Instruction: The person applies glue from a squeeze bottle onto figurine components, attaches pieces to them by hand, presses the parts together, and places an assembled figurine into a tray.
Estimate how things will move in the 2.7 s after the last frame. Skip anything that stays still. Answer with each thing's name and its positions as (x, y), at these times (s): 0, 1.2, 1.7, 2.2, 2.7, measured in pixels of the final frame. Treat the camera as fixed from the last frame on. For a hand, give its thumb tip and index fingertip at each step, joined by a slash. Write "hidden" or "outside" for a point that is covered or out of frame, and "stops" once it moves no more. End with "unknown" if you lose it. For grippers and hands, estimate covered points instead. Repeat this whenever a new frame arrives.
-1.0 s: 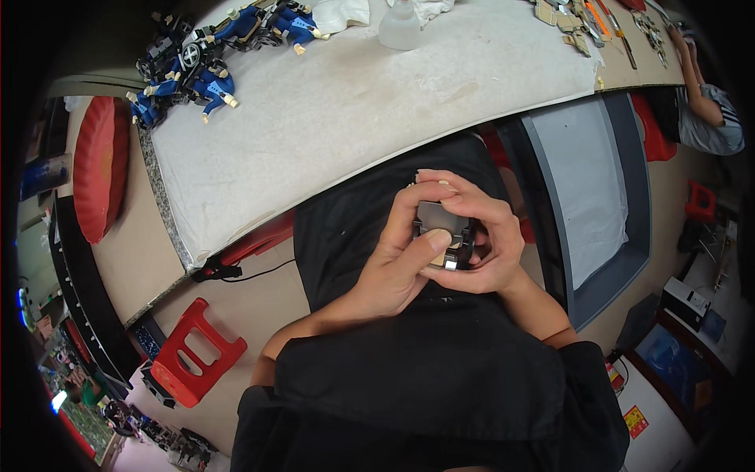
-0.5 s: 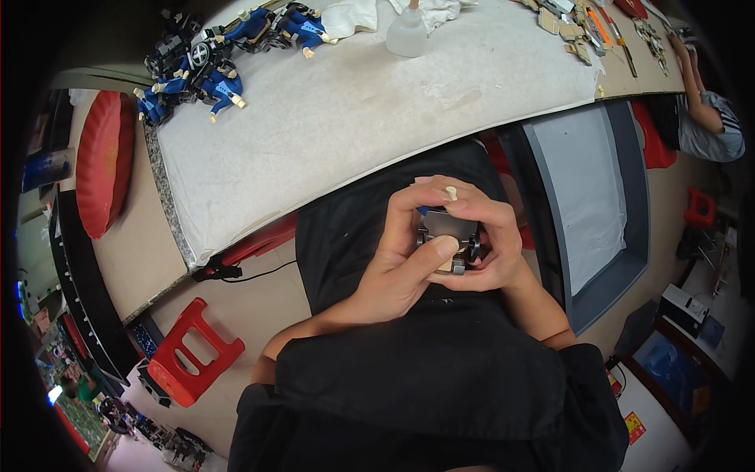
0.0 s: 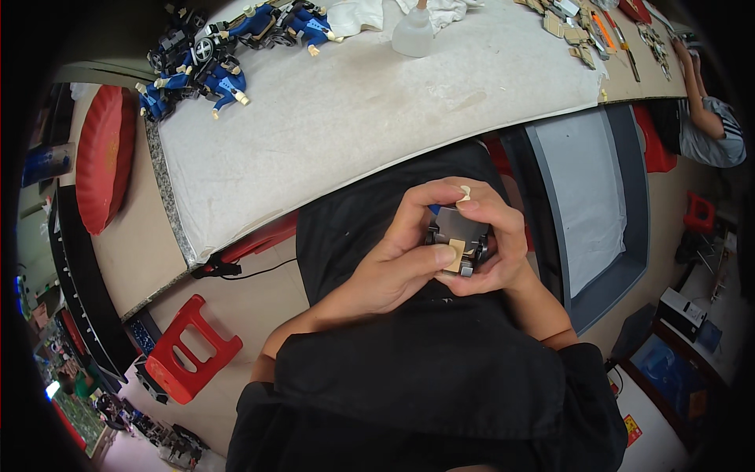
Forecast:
black and blue figurine with gray and tan panels: (458, 238) (456, 277) (453, 279) (456, 284) (458, 262)
left hand: (450, 255)/(455, 183) (459, 301)/(475, 226) (460, 304)/(470, 225) (463, 304)/(475, 227) (455, 282)/(460, 220)
right hand: (435, 264)/(461, 205) (447, 302)/(450, 250) (443, 305)/(448, 252) (446, 302)/(450, 257) (440, 291)/(454, 234)

